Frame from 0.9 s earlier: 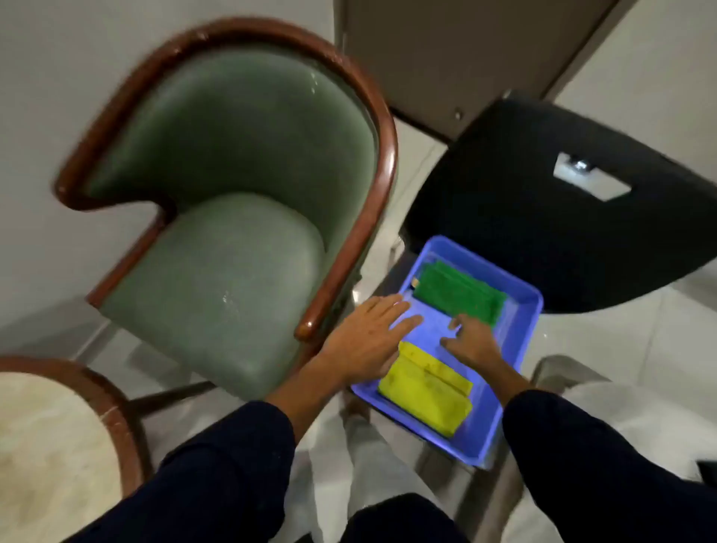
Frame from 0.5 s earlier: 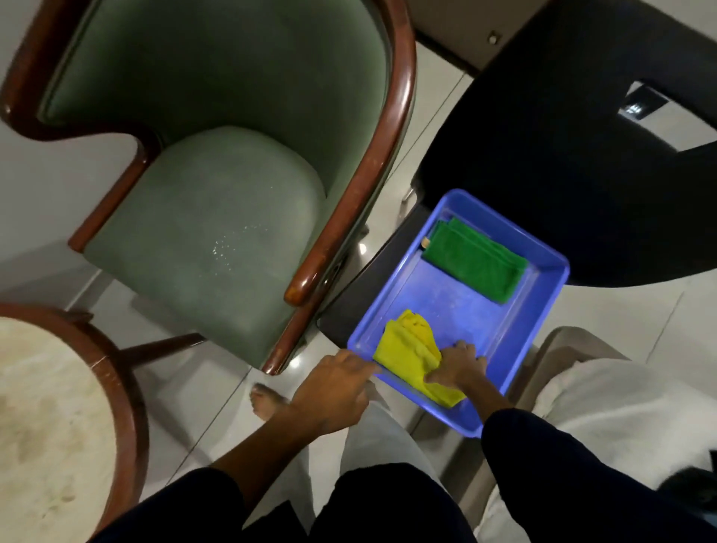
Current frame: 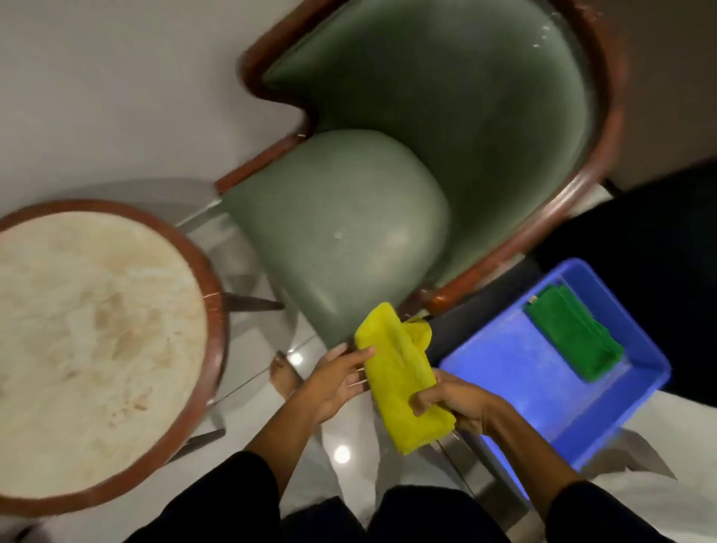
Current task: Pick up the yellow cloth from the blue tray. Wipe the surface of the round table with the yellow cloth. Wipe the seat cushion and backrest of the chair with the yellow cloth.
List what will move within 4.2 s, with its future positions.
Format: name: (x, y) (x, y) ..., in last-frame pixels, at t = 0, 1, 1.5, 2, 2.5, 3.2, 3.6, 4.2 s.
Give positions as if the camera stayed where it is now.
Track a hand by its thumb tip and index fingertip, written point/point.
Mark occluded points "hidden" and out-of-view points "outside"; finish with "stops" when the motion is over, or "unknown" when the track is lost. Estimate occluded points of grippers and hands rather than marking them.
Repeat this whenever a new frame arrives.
yellow cloth: (401, 377) (109, 250) (144, 306) (235, 242) (320, 184) (257, 232) (352, 239) (317, 233)
left hand: (363, 350)/(362, 349) (99, 329)/(84, 313) (153, 325)/(147, 319) (275, 265)/(266, 260) (252, 245)/(256, 221) (243, 236)/(238, 210) (248, 246)/(251, 224) (321, 252)/(331, 235)
right hand: (404, 411)/(380, 391) (123, 252)/(150, 220) (178, 302)/(215, 274) (289, 223)/(307, 214) (328, 189)/(338, 167) (275, 270)/(267, 244) (371, 257)/(397, 246) (345, 251)/(355, 239)

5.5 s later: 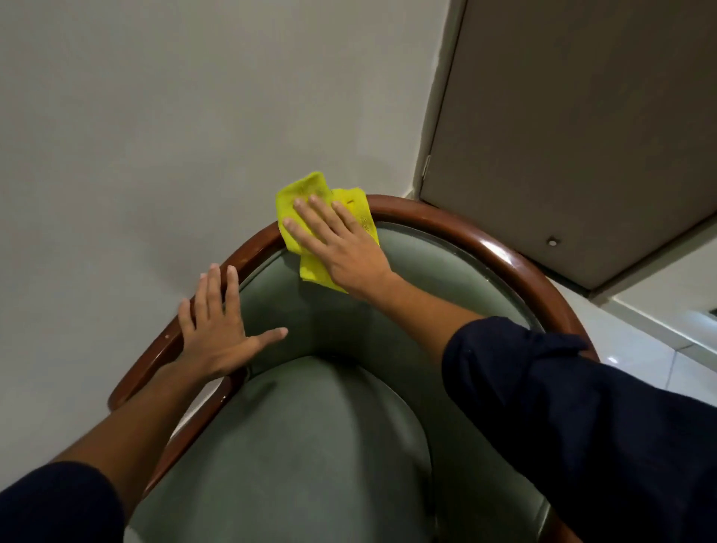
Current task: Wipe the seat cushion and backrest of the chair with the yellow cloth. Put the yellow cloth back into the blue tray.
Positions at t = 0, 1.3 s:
yellow cloth: (325, 228) outside
left hand: (287, 325)/(222, 263) outside
right hand: (325, 250)/(297, 222) outside

